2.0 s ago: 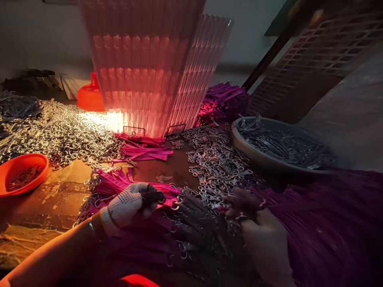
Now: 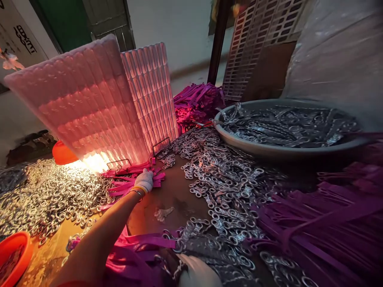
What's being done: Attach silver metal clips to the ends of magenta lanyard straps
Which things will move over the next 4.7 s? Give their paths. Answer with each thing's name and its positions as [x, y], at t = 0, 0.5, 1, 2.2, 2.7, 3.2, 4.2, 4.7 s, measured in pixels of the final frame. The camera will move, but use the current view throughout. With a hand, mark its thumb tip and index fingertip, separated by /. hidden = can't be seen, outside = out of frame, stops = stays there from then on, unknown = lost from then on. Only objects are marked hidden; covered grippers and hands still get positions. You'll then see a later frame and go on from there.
silver metal clip piece: hidden [175, 252] [143, 240] [135, 278] [188, 276] hidden hidden hidden
magenta lanyard strap: [133, 180] [138, 188] [114, 272] [94, 270] [123, 258] hidden hidden hidden
silver metal clip piece: hidden hidden hidden hidden hidden [280, 268] outside outside
left hand: [156, 181]/[153, 176] [149, 188]/[149, 185] [131, 237]/[127, 255] outside unknown

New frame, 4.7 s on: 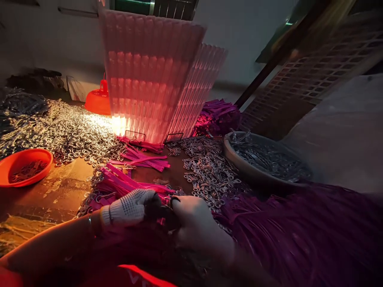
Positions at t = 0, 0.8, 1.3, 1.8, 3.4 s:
silver metal clip piece: [166, 207] [178, 196] [173, 175] [164, 182] hidden
magenta lanyard strap: hidden [151, 150] [160, 183] [148, 197] hidden
left hand: [159, 212]/[160, 213] [184, 152]/[181, 150] unknown
right hand: [167, 218]/[175, 220] [176, 210]/[171, 198] [175, 186]/[174, 183] [165, 190]/[163, 192] [219, 236]/[209, 229]

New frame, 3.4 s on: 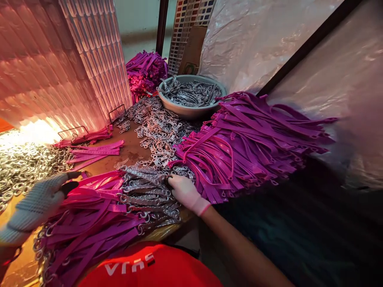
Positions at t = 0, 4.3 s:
right hand: [179, 186]/[171, 185] [175, 126]/[174, 129]

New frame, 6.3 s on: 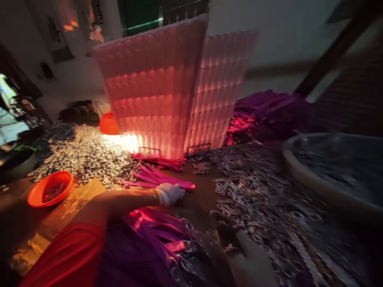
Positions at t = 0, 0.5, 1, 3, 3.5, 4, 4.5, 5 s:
magenta lanyard strap: [160, 186] [156, 212] [149, 260] [136, 222] hidden hidden hidden hidden
silver metal clip piece: [226, 241] [195, 243] [166, 245] [204, 252] hidden hidden hidden hidden
silver metal clip piece: hidden hidden hidden hidden [289, 221] [181, 249] [157, 275] [172, 259]
left hand: [192, 204]/[190, 200] [143, 235]/[160, 227] [152, 256]/[148, 261] [104, 202]/[113, 198] [145, 228]/[147, 204] [157, 255]/[159, 226] [147, 263]/[160, 250] [163, 276]/[165, 266]

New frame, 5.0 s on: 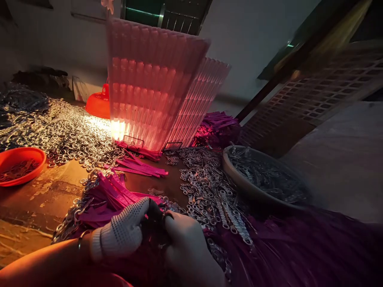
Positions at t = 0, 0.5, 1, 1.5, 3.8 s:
silver metal clip piece: [162, 215] [193, 195] [183, 199] [160, 207] [160, 220]
magenta lanyard strap: hidden [146, 164] [142, 167] [127, 209] [131, 213]
left hand: [157, 225]/[158, 219] [165, 176]/[166, 176] [164, 171]/[161, 174] [151, 214]/[152, 220] unknown
right hand: [161, 232]/[163, 236] [193, 198]/[184, 195] [191, 210]/[182, 205] [167, 222]/[160, 219] [158, 233]/[150, 225]

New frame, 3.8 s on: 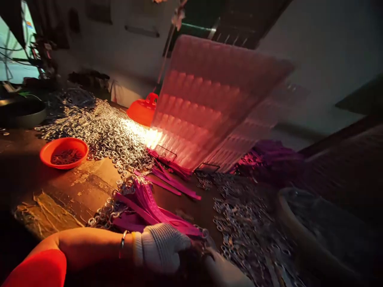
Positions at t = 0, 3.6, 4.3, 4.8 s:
silver metal clip piece: hidden [279, 249] [220, 229] [212, 230]
right hand: [193, 263]/[184, 250] [271, 247]/[279, 252] [221, 234]/[207, 206] [211, 219]/[205, 211]

